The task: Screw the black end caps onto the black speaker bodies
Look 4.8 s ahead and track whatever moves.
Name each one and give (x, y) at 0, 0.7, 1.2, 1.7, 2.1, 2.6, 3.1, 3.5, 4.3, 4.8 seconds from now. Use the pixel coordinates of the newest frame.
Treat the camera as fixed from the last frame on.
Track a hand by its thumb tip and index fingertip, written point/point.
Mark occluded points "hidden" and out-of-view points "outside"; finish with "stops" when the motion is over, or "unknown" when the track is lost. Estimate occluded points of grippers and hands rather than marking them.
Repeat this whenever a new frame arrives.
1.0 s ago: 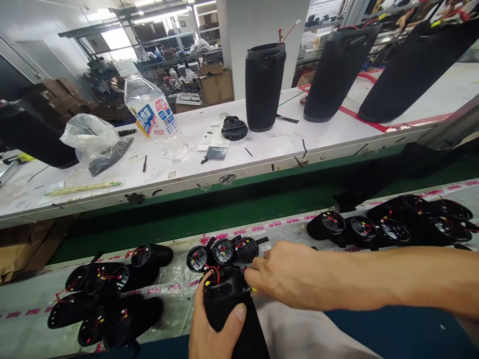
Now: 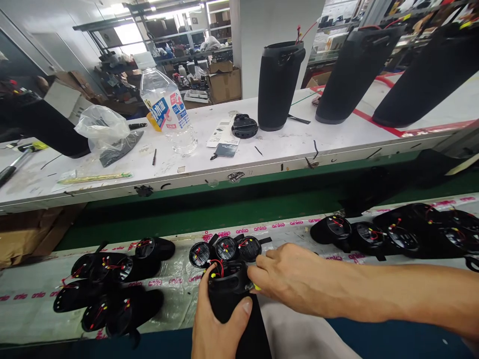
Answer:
yellow and black utility knife: (257, 287) (268, 284) (258, 285) (260, 288) (261, 289) (263, 291) (266, 289) (262, 277) (261, 286) (262, 287)
left hand: (239, 293)/(216, 270) (236, 287)/(218, 271) (237, 293)/(231, 267) (241, 295)/(225, 269) (241, 297)/(222, 271) (242, 297)/(221, 271) (240, 296)/(223, 268) (227, 293)/(225, 265) (234, 294)/(216, 262) (235, 295)/(215, 265)
right hand: (269, 280)/(266, 287) (252, 287)/(260, 279) (254, 295)/(264, 285) (257, 293)/(265, 286) (258, 296)/(267, 288) (278, 283)/(273, 291) (257, 295)/(266, 286) (254, 289)/(264, 281) (256, 291)/(266, 284) (258, 288)/(268, 284)

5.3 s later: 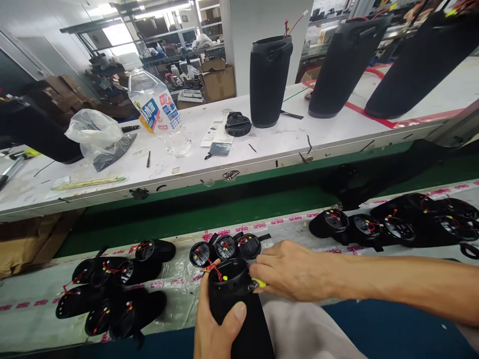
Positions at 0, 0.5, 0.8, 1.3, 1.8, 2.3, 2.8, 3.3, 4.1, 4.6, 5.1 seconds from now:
yellow and black utility knife: (260, 283) (261, 283) (262, 286) (261, 290) (262, 291) (262, 292) (264, 294) (259, 293) (261, 283) (258, 289) (268, 288)
left hand: (236, 293)/(216, 264) (236, 287)/(216, 263) (237, 287)/(214, 265) (236, 289)/(209, 269) (236, 289)/(211, 268) (237, 289)/(213, 268) (240, 290)/(216, 269) (242, 292)/(214, 271) (228, 286)/(214, 262) (236, 292)/(216, 267) (229, 289)/(216, 263)
right hand: (254, 288)/(263, 282) (256, 291)/(267, 284) (258, 291)/(268, 286) (267, 278)/(266, 284) (265, 277)/(266, 284) (266, 278)/(268, 285) (264, 284)/(269, 287) (271, 281)/(269, 285) (257, 287)/(266, 281) (271, 279)/(271, 285) (253, 290)/(259, 282)

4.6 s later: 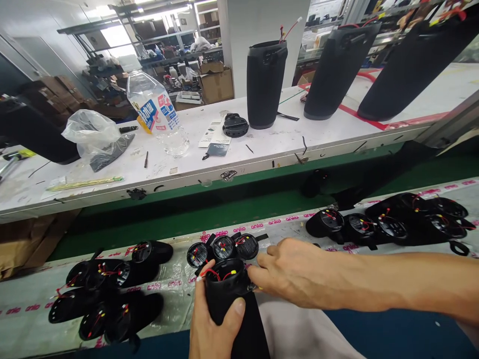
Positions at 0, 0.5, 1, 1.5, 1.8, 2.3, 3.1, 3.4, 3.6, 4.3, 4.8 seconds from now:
yellow and black utility knife: (255, 287) (265, 287) (254, 289) (252, 291) (249, 292) (251, 290) (246, 291) (246, 291) (246, 293) (247, 292) (250, 291)
right hand: (268, 278)/(268, 284) (250, 289)/(256, 280) (254, 286)/(261, 287) (267, 277)/(261, 287) (265, 277)/(260, 287) (263, 279)/(256, 284) (264, 278)/(258, 283) (267, 278)/(259, 283) (258, 281)/(257, 285) (263, 281)/(257, 284) (244, 292)/(251, 279)

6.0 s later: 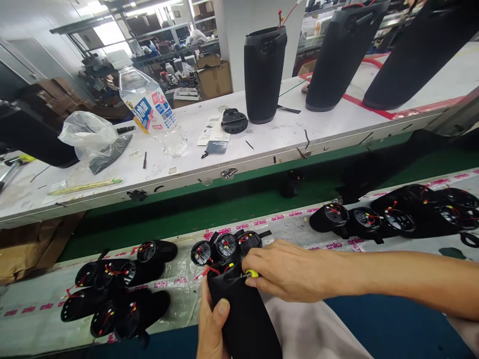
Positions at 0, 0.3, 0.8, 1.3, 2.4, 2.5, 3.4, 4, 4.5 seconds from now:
black speaker body with wires: (242, 317) (237, 316) (236, 317) (231, 314) (229, 318) (229, 318) (227, 312) (225, 319) (228, 319)
yellow and black utility knife: (252, 274) (249, 284) (246, 288) (239, 284) (240, 292) (240, 292) (242, 290) (244, 290) (239, 294)
left hand: (223, 291)/(211, 264) (226, 292)/(228, 268) (230, 289)/(221, 271) (219, 289)/(208, 278) (218, 292)/(206, 276) (218, 292)/(207, 275) (219, 289)/(198, 279) (205, 295)/(203, 283) (214, 297)/(196, 276)
right hand: (248, 284)/(252, 277) (245, 292)/(254, 283) (261, 275)/(260, 282) (258, 275)/(252, 280) (253, 293)/(249, 301) (252, 292)/(250, 300) (267, 295)/(261, 306) (244, 298)/(250, 299) (240, 297)/(248, 299)

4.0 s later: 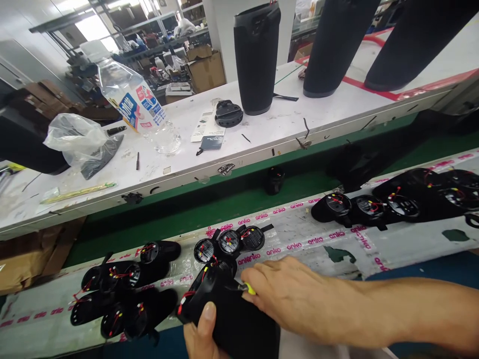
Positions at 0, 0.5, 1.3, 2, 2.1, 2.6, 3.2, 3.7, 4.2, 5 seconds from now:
black speaker body with wires: (232, 318) (235, 318) (239, 321) (241, 320) (241, 321) (241, 317) (243, 310) (247, 311) (243, 316) (246, 312)
yellow and black utility knife: (249, 289) (244, 293) (246, 290) (252, 281) (250, 282) (251, 275) (254, 263) (280, 283) (287, 275) (278, 240)
left hand: (210, 296)/(208, 283) (219, 299)/(200, 277) (225, 297)/(212, 269) (218, 294)/(214, 261) (217, 295)/(213, 260) (222, 290)/(221, 263) (221, 304)/(222, 266) (225, 296)/(234, 269) (227, 294)/(230, 268) (235, 285)/(233, 263)
right hand: (250, 297)/(256, 297) (245, 296)/(254, 297) (266, 272)/(259, 280) (245, 283)/(256, 274) (247, 281)/(256, 276) (250, 276)/(255, 268) (240, 285)/(233, 255) (248, 267)/(245, 263) (262, 264)/(266, 263) (269, 250)/(258, 239)

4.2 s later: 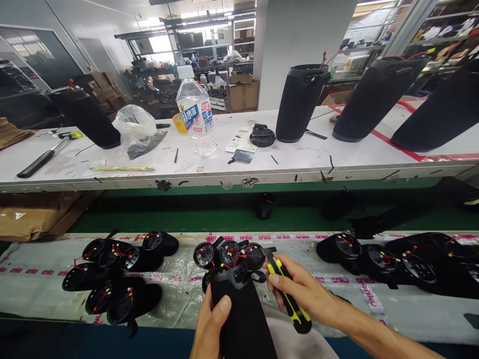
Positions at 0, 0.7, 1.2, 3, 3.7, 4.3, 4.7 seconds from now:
black speaker body with wires: (242, 317) (245, 315) (239, 318) hidden (189, 280) stops
yellow and black utility knife: (288, 294) (287, 256) (261, 292) (256, 207) (272, 247) (256, 286) (255, 290)
black speaker body with wires: (264, 205) (264, 205) (264, 205) (249, 205) (240, 288) (232, 308) (238, 312)
left hand: (229, 292)/(231, 272) (238, 286)/(234, 269) (242, 296)/(222, 270) unknown
right hand: (266, 276)/(268, 277) (278, 263)/(267, 251) (272, 287)/(268, 293) (250, 212)/(251, 205) (262, 270)/(254, 250) (256, 289)/(264, 289) (278, 282)/(271, 289)

